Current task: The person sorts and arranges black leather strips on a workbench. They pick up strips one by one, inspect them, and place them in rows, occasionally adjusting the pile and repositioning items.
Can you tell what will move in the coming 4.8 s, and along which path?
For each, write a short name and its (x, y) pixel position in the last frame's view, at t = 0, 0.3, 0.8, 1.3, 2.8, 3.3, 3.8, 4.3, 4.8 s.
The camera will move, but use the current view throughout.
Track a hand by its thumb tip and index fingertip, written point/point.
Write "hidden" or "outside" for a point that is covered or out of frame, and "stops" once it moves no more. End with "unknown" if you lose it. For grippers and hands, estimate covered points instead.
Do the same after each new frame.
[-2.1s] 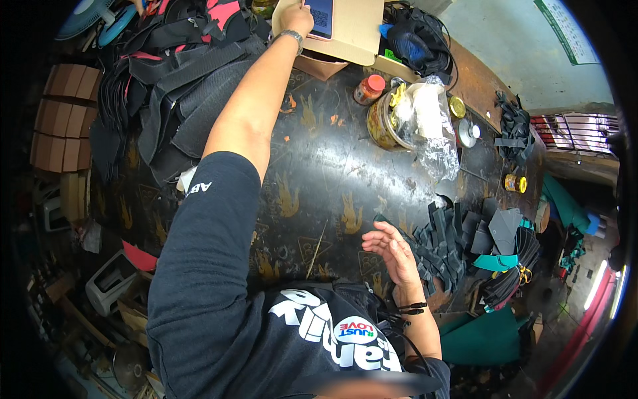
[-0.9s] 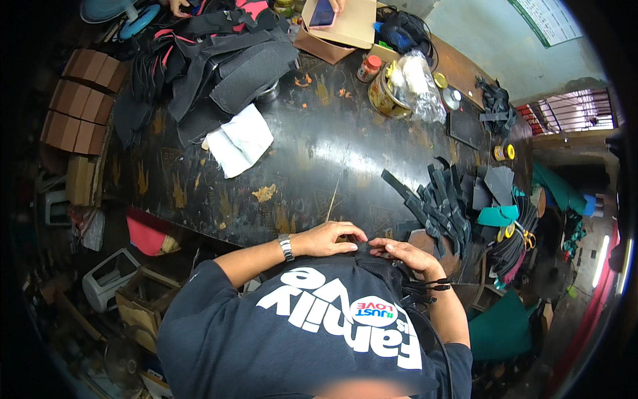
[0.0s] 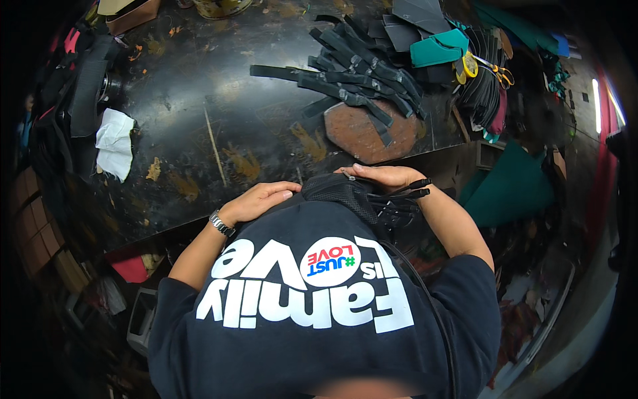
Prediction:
left hand: (290, 193)/(300, 188) (344, 190)/(345, 188) (363, 121)/(370, 106) (361, 131)/(366, 106) (315, 212)/(307, 204) (281, 190)/(278, 181) (285, 197)/(278, 197) (286, 203)/(276, 204) (291, 209)/(284, 210)
right hand: (352, 163)/(337, 176) (395, 159)/(377, 171) (404, 141)/(400, 120) (381, 145)/(373, 124) (388, 148)/(379, 128) (419, 132)/(418, 126) (407, 163)/(408, 164) (384, 188)/(383, 186) (385, 191)/(386, 192)

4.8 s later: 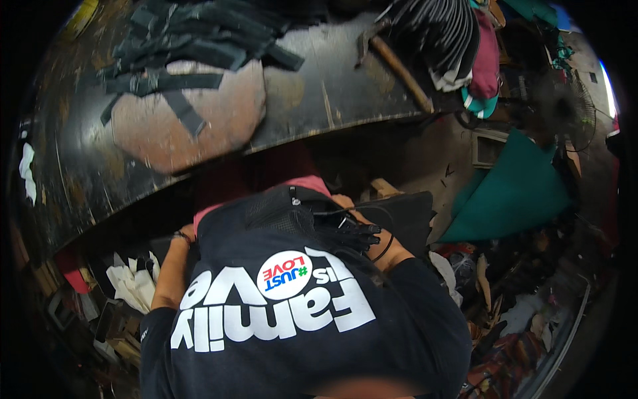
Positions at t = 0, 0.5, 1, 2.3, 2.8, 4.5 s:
yellow-handled scissors: outside outside outside (370, 76) (348, 67) hidden
bundle of black leather strips: (189, 48) (189, 48) (189, 48) (189, 48) (189, 48) (181, 35)
left hand: (206, 228)/(202, 229) (202, 240)/(198, 241) (186, 221)/(184, 219) outside outside (149, 37)/(155, 53)
right hand: (325, 204)/(330, 204) (325, 205)/(329, 206) (414, 118)/(409, 121) (390, 100)/(390, 80) (356, 90)/(365, 78) (178, 16)/(194, 6)

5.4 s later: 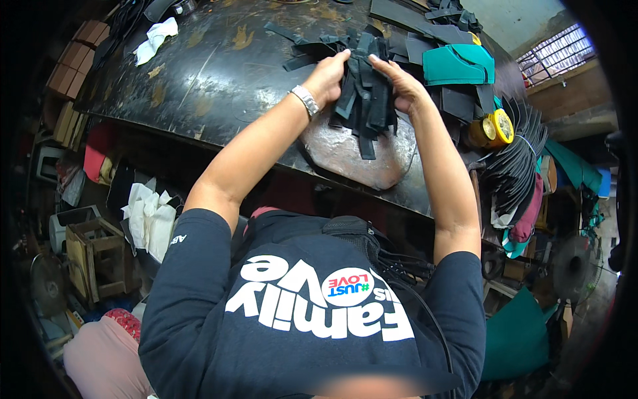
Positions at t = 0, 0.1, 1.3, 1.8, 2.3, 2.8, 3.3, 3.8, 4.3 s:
bundle of black leather strips: (361, 88) (362, 87) (352, 94) (346, 93) (350, 77) (362, 79) (368, 81) stops
left hand: (349, 48)/(358, 58) (348, 45)/(361, 57) (345, 54)/(341, 58) (304, 76)/(304, 73) (219, 195)/(222, 189) (267, 99)/(272, 92) (299, 66)/(305, 49) (252, 71)/(259, 69) (241, 83)/(246, 69)
right hand: (370, 58)/(385, 62) (362, 61)/(384, 61) (353, 90)/(370, 63) (359, 78)/(371, 51) (308, 97)/(305, 81) (306, 89)/(321, 80) (317, 53)/(317, 53) (303, 48)/(305, 46) (269, 87)/(278, 80)

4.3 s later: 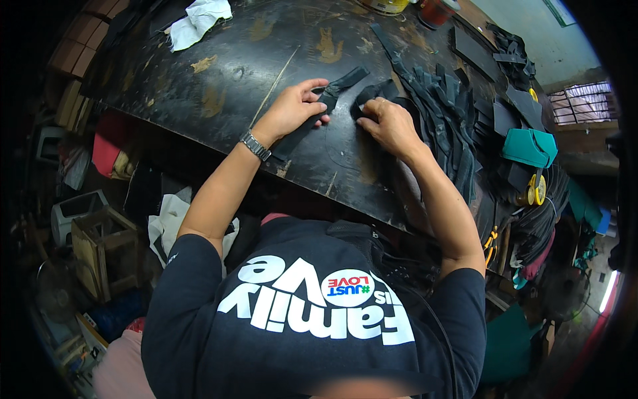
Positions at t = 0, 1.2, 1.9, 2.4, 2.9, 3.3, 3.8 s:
black leather strip: (321, 104) (290, 102) (302, 108) (282, 108) (275, 100) stops
black leather strip: (371, 97) (325, 93) (325, 93) (322, 92) (321, 98) (324, 95) (326, 97)
left hand: (327, 107)/(328, 87) (285, 107)/(290, 84) (284, 60)/(292, 44) (268, 67)/(275, 48) (313, 96)/(319, 78) (314, 86)/(321, 65) (320, 66)/(308, 49)
right hand: (359, 119)/(366, 111) (329, 168)/(330, 156) (313, 152)/(314, 161) (345, 132)/(346, 113) (340, 135)/(339, 114) (350, 121)/(359, 112) (346, 136)/(352, 128)

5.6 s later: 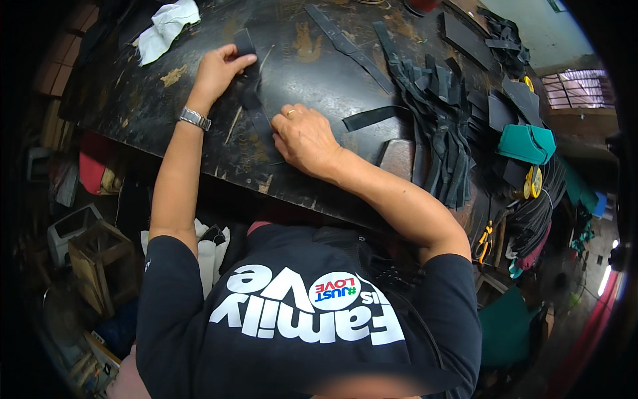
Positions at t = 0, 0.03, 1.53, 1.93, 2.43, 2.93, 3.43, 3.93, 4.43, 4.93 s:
black leather strip: (252, 98) (261, 94) (339, 45) stops
black leather strip: hidden hidden (431, 93) (329, 103) (311, 115) (303, 67) stops
black leather strip: hidden hidden hidden hidden hidden hidden (425, 124) (411, 161) (386, 120) (322, 109)
left hand: (249, 59)/(237, 63) (258, 51)/(246, 57) (419, 98)/(427, 79) (332, 63)/(342, 64) (304, 67)/(313, 63) (294, 36)/(280, 16) (395, 131)/(404, 116) (398, 145)/(395, 136) (357, 115)/(365, 106) (285, 68)/(310, 60)
right hand: (275, 138)/(280, 126) (279, 133)/(283, 121) (451, 94)/(447, 82) (345, 138)/(343, 108) (326, 138)/(327, 138) (388, 128)/(391, 118) (440, 120)/(442, 119) (426, 154)/(424, 127) (373, 138)/(384, 133) (328, 140)/(331, 135)

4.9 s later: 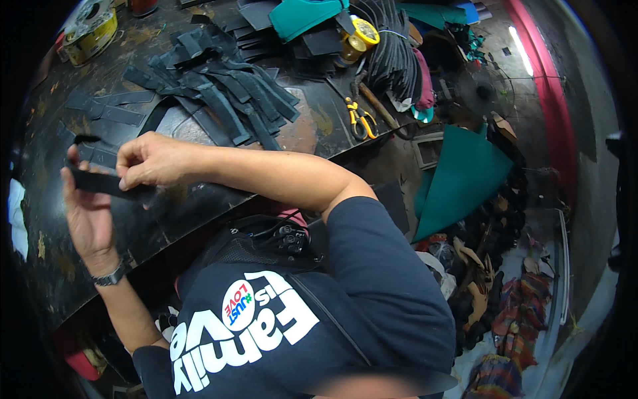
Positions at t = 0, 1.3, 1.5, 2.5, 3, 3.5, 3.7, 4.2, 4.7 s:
black leather strip: (98, 180) (88, 203) (86, 198) (75, 191) stops
black leather strip: hidden hidden hidden (193, 90) (188, 57) (201, 84) (191, 108) (155, 141) (88, 211)
left hand: (66, 178)/(78, 150) (64, 184)/(65, 182) (63, 177)/(59, 175) (149, 135)/(143, 118) (176, 146)/(180, 135) (179, 124)/(200, 110) (155, 126)/(170, 122) (113, 165)/(128, 165) (56, 208)/(58, 207)
right hand: (125, 191)/(127, 184) (141, 198)/(141, 196) (137, 200)/(136, 197) (181, 77)/(184, 73) (185, 55)/(189, 53) (222, 78)/(219, 65) (222, 88)/(221, 72) (218, 81)/(218, 81) (150, 200)/(146, 194)

